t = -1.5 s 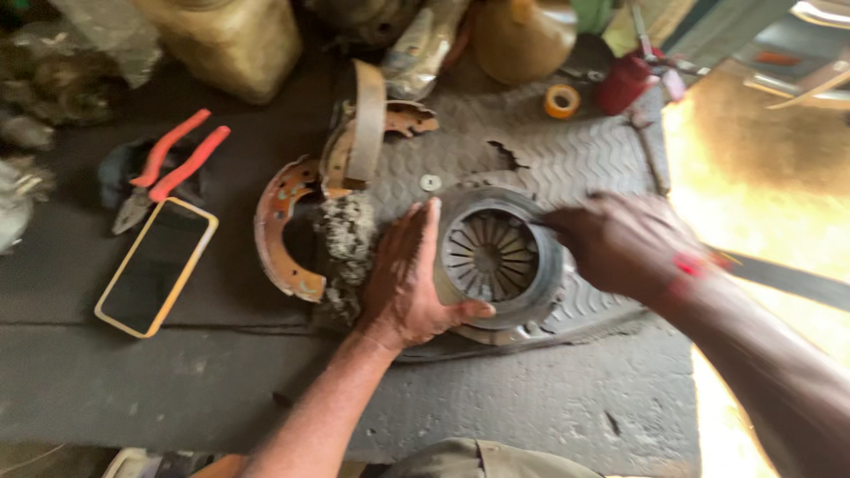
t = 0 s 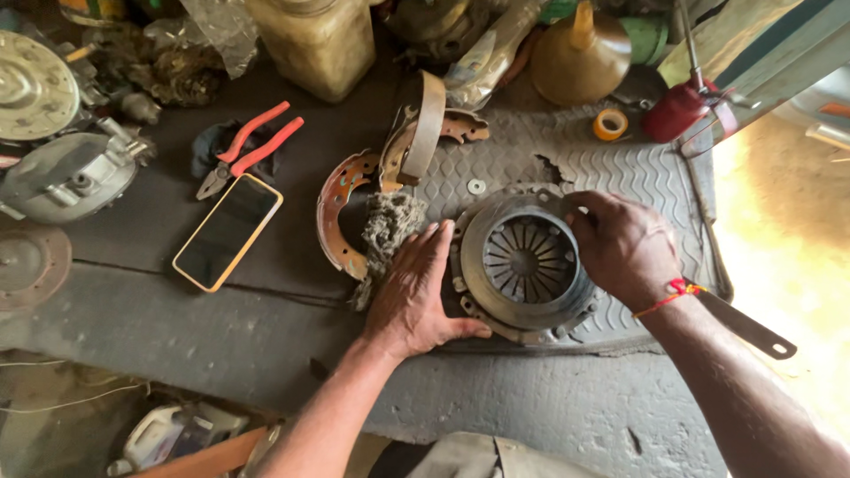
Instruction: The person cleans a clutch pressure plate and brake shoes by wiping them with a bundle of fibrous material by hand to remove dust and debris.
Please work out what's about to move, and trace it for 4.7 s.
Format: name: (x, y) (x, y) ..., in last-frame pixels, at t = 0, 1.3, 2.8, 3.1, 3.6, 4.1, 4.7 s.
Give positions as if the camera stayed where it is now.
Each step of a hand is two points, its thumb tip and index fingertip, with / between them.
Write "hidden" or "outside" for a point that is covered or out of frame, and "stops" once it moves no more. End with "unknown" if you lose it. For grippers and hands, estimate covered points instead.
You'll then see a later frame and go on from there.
long flat steel blade: (724, 312) (508, 196) (617, 421) (606, 414) (588, 404) (569, 229) (630, 293)
left hand: (490, 339)/(443, 220) (484, 345)/(428, 226) (480, 345)/(438, 229) (480, 341)/(439, 231) (473, 320)/(438, 231) (482, 343)/(448, 238) (480, 347)/(446, 242)
right hand: (563, 215)/(560, 205) (532, 207)/(531, 203) (500, 320)/(500, 318) (500, 324)/(503, 327) (459, 319)/(461, 307) (566, 237)/(569, 234) (507, 234)/(505, 227)

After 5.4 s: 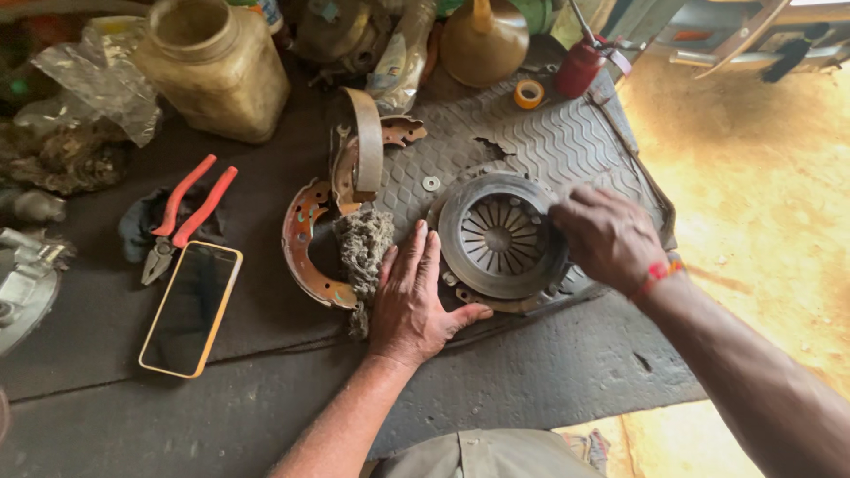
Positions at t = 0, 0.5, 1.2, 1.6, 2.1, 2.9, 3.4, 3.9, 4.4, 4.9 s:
long flat steel blade: (697, 272) (674, 338) (705, 304) (686, 230) stops
brownish bundle of cotton waste: (73, 157) (73, 157) (73, 157) (73, 157) (58, 142) (395, 165) (689, 185) (652, 210) (547, 193) (623, 215)
left hand: (490, 314)/(428, 231) (486, 313)/(428, 230) (491, 320)/(431, 239) (396, 260)/(372, 215) (188, 131)/(138, 107) unknown
right hand: (564, 222)/(557, 219) (503, 256)/(498, 246) (606, 202)/(605, 195) (600, 190)/(601, 173) (603, 191)/(607, 171) (613, 192)/(614, 172) (626, 181)/(559, 184) (607, 169)/(542, 167) (633, 169)/(539, 191) (653, 144)/(527, 153)

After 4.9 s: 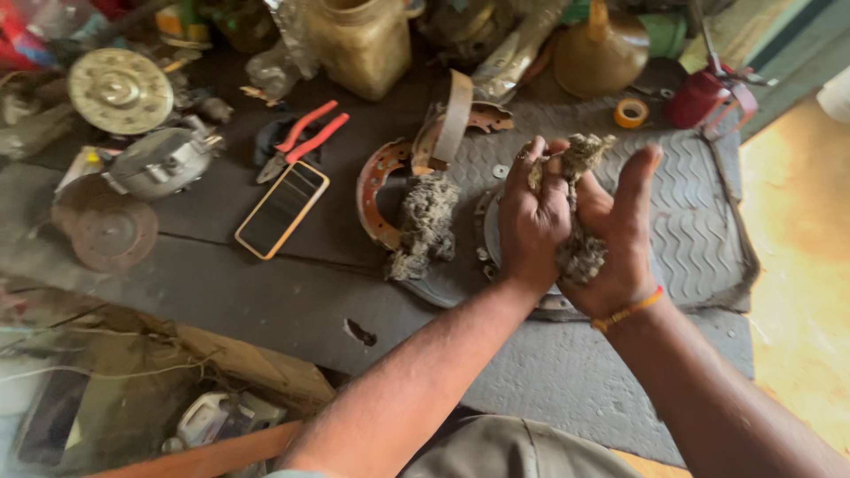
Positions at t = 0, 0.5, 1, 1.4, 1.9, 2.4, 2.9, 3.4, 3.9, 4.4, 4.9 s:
brownish bundle of cotton waste: (574, 199) (619, 230) (574, 200) (607, 215) (525, 155) (550, 201) (494, 164) (568, 217) (563, 203) (540, 189) (606, 224)
left hand: (552, 162)/(550, 144) (596, 183)/(578, 123) (532, 154)/(559, 158) (579, 172)/(606, 158) (493, 133)/(511, 134) (576, 201)/(559, 175) (478, 141)/(504, 165) (556, 182)/(584, 183) (548, 172)/(559, 165) (521, 154)/(531, 176) (613, 186)/(592, 138)
right hand: (659, 154)/(546, 145) (612, 185)/(555, 174) (566, 224)/(543, 196) (688, 142)/(644, 71) (664, 210)/(527, 171) (647, 170)/(513, 197) (643, 184)/(526, 197) (717, 123)/(594, 98) (731, 156)/(569, 135) (696, 180)/(536, 166) (664, 168)/(589, 142)

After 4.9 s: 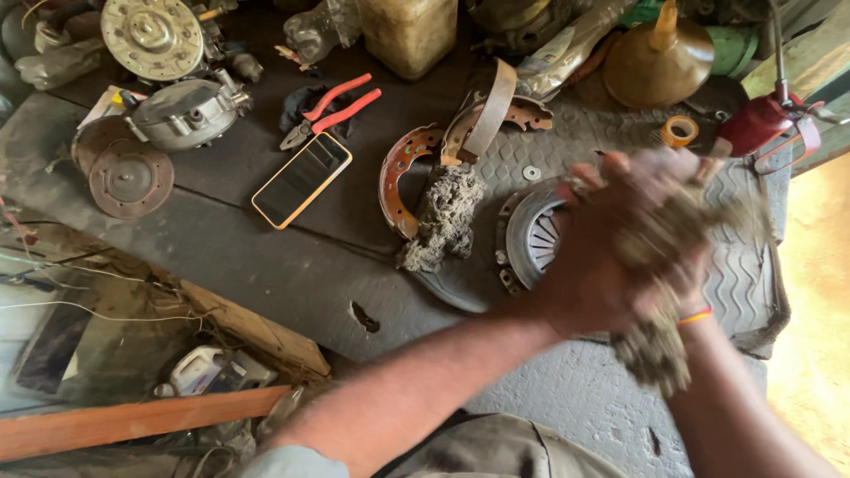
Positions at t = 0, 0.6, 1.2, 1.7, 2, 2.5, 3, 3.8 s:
brownish bundle of cotton waste: (664, 266) (638, 239) (615, 216) (566, 196) (564, 198) (696, 227) (509, 210) (632, 252)
left hand: (674, 222)/(657, 163) (642, 204)/(644, 201) (643, 198)/(624, 171) (566, 168)/(566, 188) (543, 183)/(576, 159) (519, 308)/(498, 244) (503, 303)/(487, 239) (518, 307)/(491, 234)
right hand: (732, 208)/(646, 164) (608, 218)/(558, 209) (651, 229)/(576, 202) (705, 258)/(566, 218) (596, 301)/(637, 205) (699, 244)/(696, 216) (493, 253)/(493, 233) (645, 286)/(617, 266)

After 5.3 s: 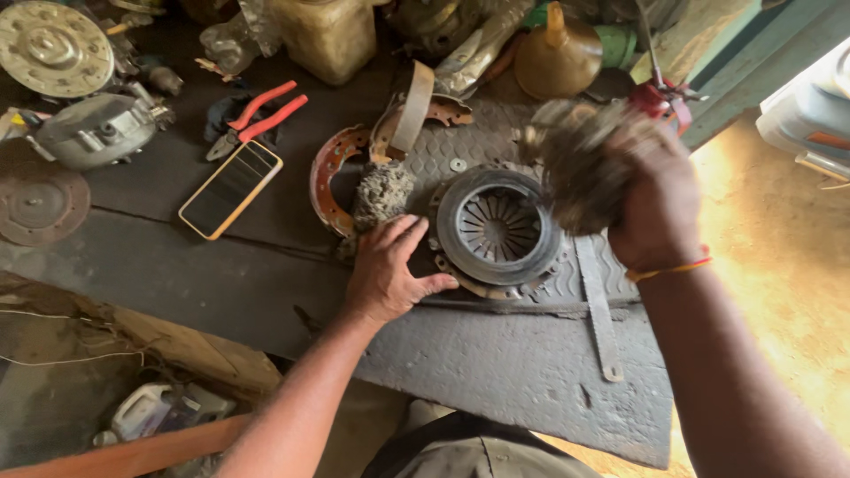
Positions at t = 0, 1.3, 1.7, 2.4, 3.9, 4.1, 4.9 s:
brownish bundle of cotton waste: (584, 162) (478, 203) (478, 204) (682, 172) (680, 303) (601, 289) (638, 305)
left hand: (455, 284)/(420, 217) (449, 275)/(422, 214) (448, 272)/(421, 214) (447, 276)/(421, 219) (466, 307)/(467, 230) (483, 310)/(502, 246) (426, 176)/(447, 190)
right hand: (621, 140)/(613, 124) (478, 240)/(466, 224) (491, 240)/(476, 230) (740, 132)/(712, 122) (708, 284)/(687, 273) (596, 315)/(633, 285) (657, 323)/(670, 305)

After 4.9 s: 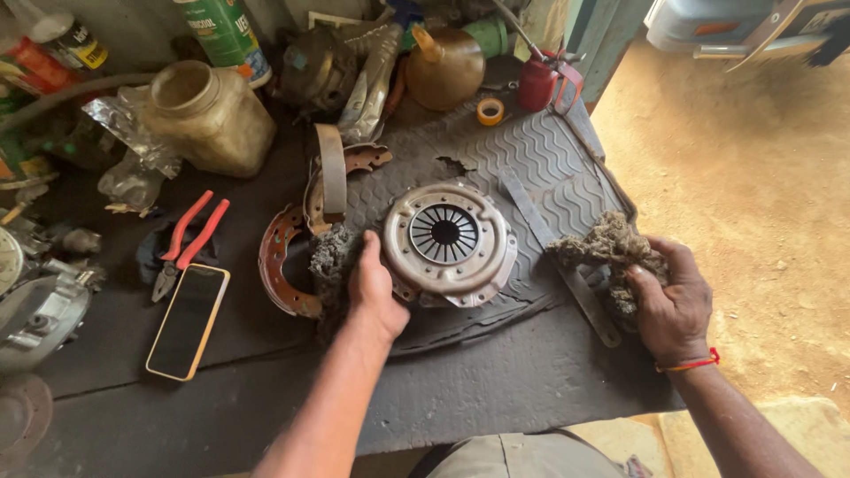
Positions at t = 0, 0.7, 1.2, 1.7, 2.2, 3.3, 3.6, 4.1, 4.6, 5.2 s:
brownish bundle of cotton waste: (614, 259) (430, 194) (395, 229) (367, 199) (375, 250) (425, 272) (471, 231) (566, 204) (509, 235) (486, 259)
left hand: (370, 226)/(397, 228) (419, 312)/(359, 231) (422, 306)/(371, 234) (420, 293)/(371, 228) (421, 298)/(368, 230) (416, 298)/(368, 234) (416, 296)/(366, 236) (413, 300)/(364, 236) (466, 229)/(427, 190) (465, 225)/(436, 186)
right hand: (638, 268)/(641, 247) (464, 229)/(458, 194) (418, 245)/(397, 227) (391, 238)/(383, 229) (398, 264)/(390, 255) (445, 311)/(419, 294) (472, 265)/(457, 254) (559, 183)/(552, 165) (499, 275)/(491, 266) (506, 293)/(498, 290)

